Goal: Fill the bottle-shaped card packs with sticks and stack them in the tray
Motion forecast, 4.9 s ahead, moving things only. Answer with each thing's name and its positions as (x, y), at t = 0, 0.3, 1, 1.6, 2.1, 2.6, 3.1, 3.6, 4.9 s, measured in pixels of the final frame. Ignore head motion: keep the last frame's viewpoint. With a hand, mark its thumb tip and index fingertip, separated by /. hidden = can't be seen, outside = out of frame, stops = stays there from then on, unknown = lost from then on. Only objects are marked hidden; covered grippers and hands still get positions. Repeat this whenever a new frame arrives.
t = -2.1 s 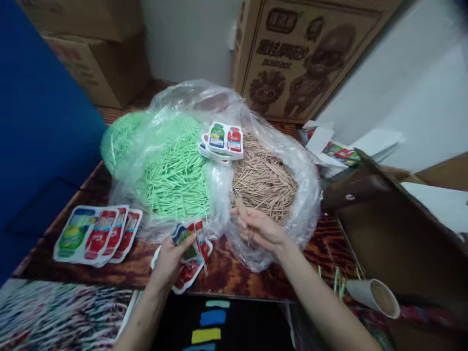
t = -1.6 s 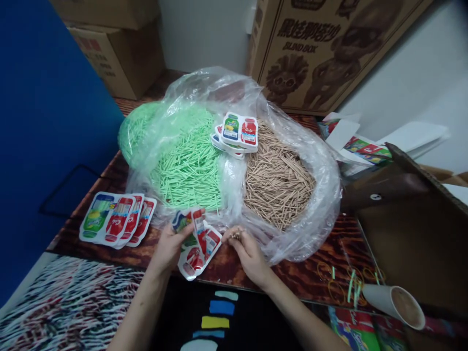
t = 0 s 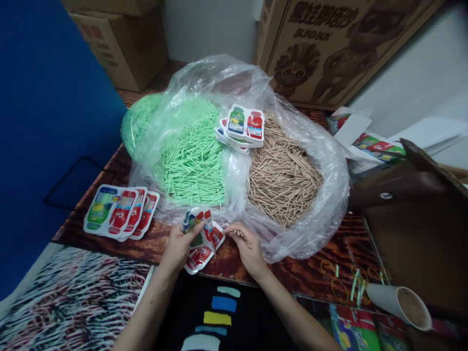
green and red bottle-shaped pack: (199, 227) (204, 227) (205, 227) (209, 225) (216, 227) (215, 228) (214, 220) (211, 219) (207, 224)
bunch of brown sticks: (238, 233) (238, 228) (239, 220) (241, 216) (238, 193) (232, 204) hidden hidden hidden
left hand: (204, 224)/(203, 220) (207, 224)/(205, 221) (212, 228)/(208, 228) (212, 225)/(207, 231) (223, 224)/(218, 227) (218, 225)/(214, 227) (213, 217)/(214, 222) (210, 218)/(209, 223) (207, 220)/(206, 225)
right hand: (231, 231)/(224, 236) (231, 226)/(224, 229) (231, 220)/(225, 223) (233, 216)/(228, 219) (242, 177)/(241, 181) (234, 192)/(231, 197) (227, 212)/(223, 197) (268, 203)/(266, 204) (214, 219)/(216, 221)

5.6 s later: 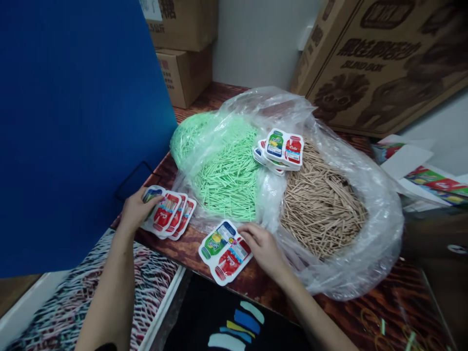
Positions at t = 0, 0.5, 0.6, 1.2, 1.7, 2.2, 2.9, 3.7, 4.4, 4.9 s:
green and red bottle-shaped pack: (224, 252) (224, 252) (224, 252) (224, 252) (224, 252) (224, 252) (224, 252) (224, 252) (225, 250) (219, 240)
bunch of green sticks: hidden hidden hidden hidden hidden hidden (250, 201) (263, 254) (263, 260) (265, 254)
left hand: (161, 198)/(155, 195) (216, 219)/(221, 214) (227, 215)/(230, 214) (237, 235)/(242, 231) (240, 229)/(239, 234) (238, 230)/(239, 235) (239, 231)/(241, 232) (232, 242)/(237, 230) (217, 232)/(215, 235) (208, 227)/(210, 226)
right hand: (243, 231)/(237, 235) (252, 217)/(249, 215) (252, 217)/(252, 216) (252, 215)/(249, 216) (251, 217)/(250, 218) (242, 216)/(241, 216) (245, 193)/(246, 194) (256, 254)/(250, 259) (258, 258)/(251, 262) (260, 253)/(252, 257)

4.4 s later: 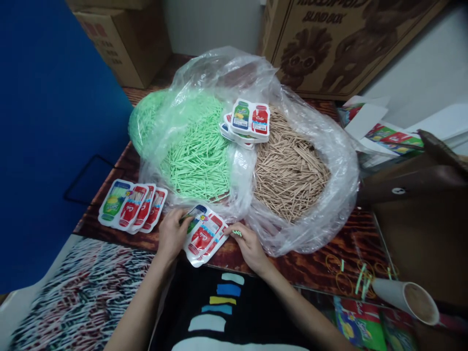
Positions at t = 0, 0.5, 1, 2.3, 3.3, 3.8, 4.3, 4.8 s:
green and red bottle-shaped pack: (200, 231) (192, 223) (205, 233) (214, 235) (223, 227) (235, 228) stops
bunch of green sticks: (237, 233) (237, 227) (235, 217) (215, 208) hidden hidden hidden hidden
left hand: (191, 216)/(190, 219) (180, 213)/(183, 212) (192, 221)/(196, 221) (199, 221)/(203, 215) (211, 218)/(212, 213) (230, 229)/(226, 228) (234, 225)/(229, 233) (241, 226)/(240, 231)
right hand: (232, 232)/(226, 237) (232, 227)/(225, 232) (230, 217)/(223, 222) (207, 191)/(206, 196) (222, 217)/(219, 225) (235, 215)/(228, 211) (243, 221)/(246, 228) (257, 217)/(254, 224)

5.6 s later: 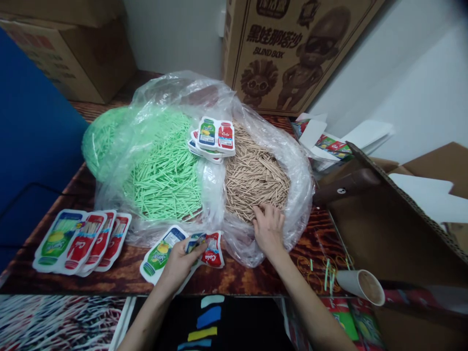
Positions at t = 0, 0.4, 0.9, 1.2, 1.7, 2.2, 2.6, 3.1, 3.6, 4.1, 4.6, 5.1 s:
green and red bottle-shaped pack: (204, 249) (201, 248) (199, 249) (198, 248) (183, 243) (170, 246) (168, 247) (181, 251) (196, 248) (196, 243) stops
bunch of brown sticks: hidden hidden (262, 190) (264, 191) (257, 200) (218, 250) (215, 251) (218, 235) (219, 226) (217, 221) (217, 210) (212, 210)
left hand: (207, 245)/(204, 252) (203, 244)/(202, 251) (202, 245)/(202, 251) (201, 244)/(199, 251) (184, 240)/(182, 243) (171, 243)/(169, 235) (171, 244)/(169, 239) (184, 250)/(183, 252) (198, 246)/(201, 247) (199, 240)/(200, 243) stops
right hand: (256, 217)/(252, 208) (257, 204)/(255, 207) (257, 179)/(259, 185) (261, 179)/(262, 179) (257, 192)/(256, 192) (211, 250)/(205, 250) (211, 248)/(205, 254) (212, 234)/(205, 237) (211, 226)/(203, 231) (210, 220)/(204, 225) (220, 198)/(217, 201) (213, 195)/(212, 199)

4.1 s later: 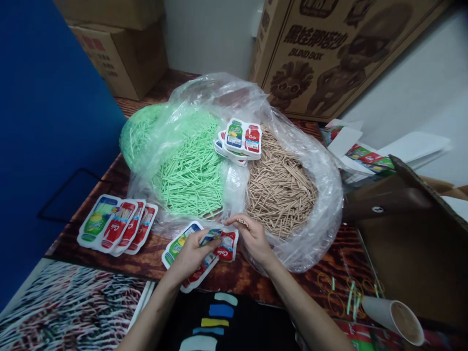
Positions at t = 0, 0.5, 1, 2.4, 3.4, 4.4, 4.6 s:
green and red bottle-shaped pack: (219, 243) (223, 242) (222, 241) (223, 238) (209, 233) (113, 224) (113, 223)
bunch of brown sticks: (241, 224) (244, 214) (239, 212) (245, 210) hidden hidden hidden
left hand: (222, 240)/(222, 243) (227, 241)/(225, 244) (224, 241)/(221, 243) (224, 239)/(218, 246) (210, 233)/(212, 233) (111, 214)/(107, 215) (110, 207)/(98, 198)
right hand: (234, 222)/(227, 226) (249, 203)/(245, 204) (241, 198)/(239, 202) (248, 192)/(248, 197) (229, 230)/(221, 231) (212, 214)/(207, 215) (209, 210)/(206, 207)

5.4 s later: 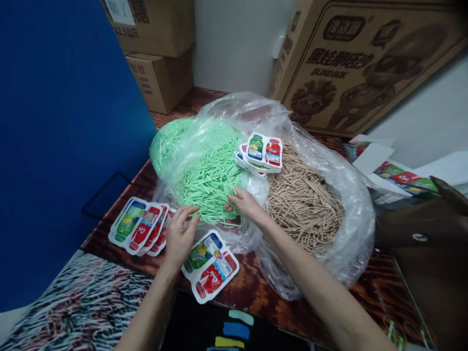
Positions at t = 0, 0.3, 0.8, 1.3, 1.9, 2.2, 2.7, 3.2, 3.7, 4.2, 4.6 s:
green and red bottle-shaped pack: (209, 266) (209, 266) (209, 266) (209, 266) (213, 262) (210, 258) (201, 249) (217, 255) (229, 259) (233, 260) (240, 250)
bunch of green sticks: (231, 206) (232, 210) (231, 216) (248, 248) (250, 260) (251, 256) (249, 246) (248, 234) (253, 215) (241, 221) hidden
left hand: (198, 216)/(201, 211) (215, 213)/(217, 209) (225, 203)/(226, 192) (211, 231)/(215, 226) (208, 244)/(204, 238) (203, 239)/(201, 244) (193, 236)/(196, 234) (210, 236)/(213, 238) (222, 238)/(225, 240) (224, 237)/(227, 237) (229, 234)/(230, 230)
right hand: (227, 197)/(227, 201) (224, 203)/(230, 206) (223, 219)/(226, 222) (241, 249)/(238, 253) (246, 259)/(238, 262) (246, 255)/(237, 256) (244, 246)/(236, 249) (243, 235)/(235, 237) (253, 208)/(249, 210) (236, 219)/(234, 223) (246, 241)/(236, 228)

